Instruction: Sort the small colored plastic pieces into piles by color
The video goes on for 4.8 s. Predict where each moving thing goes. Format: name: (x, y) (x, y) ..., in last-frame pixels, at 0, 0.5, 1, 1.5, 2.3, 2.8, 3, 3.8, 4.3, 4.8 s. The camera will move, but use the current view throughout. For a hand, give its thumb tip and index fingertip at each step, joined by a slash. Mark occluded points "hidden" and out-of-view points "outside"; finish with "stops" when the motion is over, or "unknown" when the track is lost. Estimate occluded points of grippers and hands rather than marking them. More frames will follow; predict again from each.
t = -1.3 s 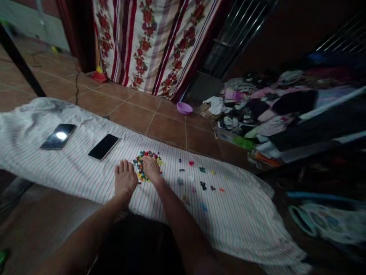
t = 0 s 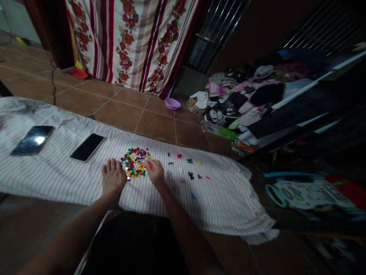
small pink plastic piece: (146, 162) (179, 175) (180, 181) (179, 181) (179, 181) (183, 182) stops
right hand: (146, 163)/(144, 163) (181, 176)/(178, 174) (180, 180)/(178, 178) (180, 180)/(178, 177) (180, 180)/(178, 177) (188, 183)/(187, 176) (191, 185)/(190, 177) (146, 165)/(143, 161) (144, 163)/(142, 163) (149, 165)/(148, 164)

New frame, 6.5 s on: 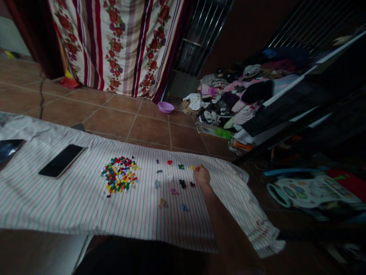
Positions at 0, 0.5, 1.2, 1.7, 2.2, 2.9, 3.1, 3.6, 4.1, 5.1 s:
right hand: (196, 170)/(194, 169) (196, 170)/(194, 167) (196, 185)/(192, 179) (142, 206)/(141, 199) (129, 175)/(125, 170) (131, 162)/(125, 159) (129, 166)/(123, 162) (136, 178)/(133, 171) (132, 167)/(128, 165) (133, 163)/(129, 163)

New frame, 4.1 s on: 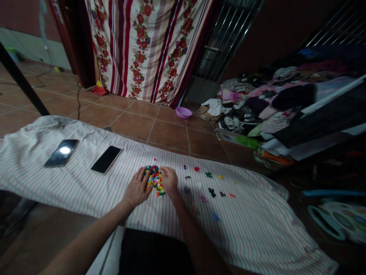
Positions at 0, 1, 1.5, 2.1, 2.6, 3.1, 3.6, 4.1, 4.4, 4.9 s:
left hand: (151, 185)/(150, 172) (151, 185)/(150, 172) (148, 183)/(149, 171) (151, 186)/(154, 174) (151, 189)/(156, 180) (151, 190)/(157, 182) (148, 195)/(155, 185) (145, 189)/(148, 177) stops
right hand: (163, 171)/(158, 169) (162, 168)/(158, 167) (151, 184)/(149, 174) (167, 180)/(162, 172) (168, 188)/(163, 181) (166, 189)/(160, 181) (164, 189)/(155, 183) (159, 175)/(156, 174) (155, 174)/(154, 175) (155, 175)/(154, 174)

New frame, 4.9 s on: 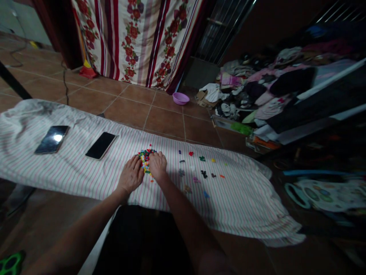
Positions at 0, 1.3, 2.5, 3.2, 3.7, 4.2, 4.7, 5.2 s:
small dark brown plastic piece: hidden (199, 168) (208, 174) (208, 171) (213, 176) stops
right hand: (151, 159)/(150, 159) (200, 171)/(198, 167) (210, 178)/(206, 173) (211, 174)/(207, 169) (165, 160)/(161, 159) (153, 157)/(152, 157) stops

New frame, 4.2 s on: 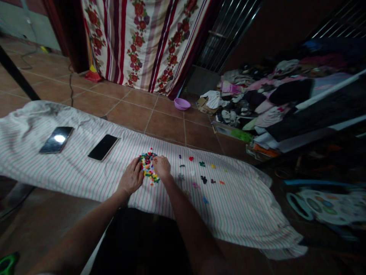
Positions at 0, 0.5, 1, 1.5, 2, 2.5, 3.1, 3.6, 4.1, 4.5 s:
small black plastic piece: hidden hidden hidden (154, 162) (160, 164) (191, 173) (204, 179) stops
left hand: (142, 173)/(144, 162) (142, 173)/(144, 165) (142, 174)/(145, 166) (142, 173)/(145, 165) (142, 174)/(144, 172) stops
right hand: (154, 160)/(153, 161) (151, 162)/(151, 161) (153, 162)/(152, 161) (155, 164)/(152, 161) (162, 166)/(158, 162) (192, 177)/(189, 172) (206, 184)/(203, 180) (205, 185)/(200, 180) (196, 181)/(191, 177) (216, 188)/(211, 183)

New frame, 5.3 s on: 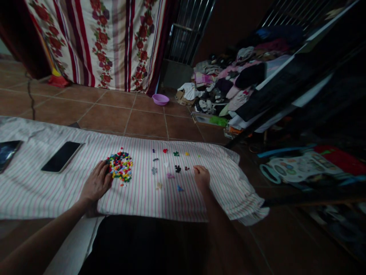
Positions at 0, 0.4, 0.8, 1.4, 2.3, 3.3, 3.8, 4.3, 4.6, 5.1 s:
right hand: (196, 169)/(192, 169) (202, 171)/(198, 170) (201, 171)/(197, 170) (186, 170)/(183, 169) (192, 172)/(187, 168) (175, 171)/(171, 168) (177, 174)/(173, 173) (180, 171)/(175, 169) (183, 170)/(177, 167) (184, 170)/(177, 166)

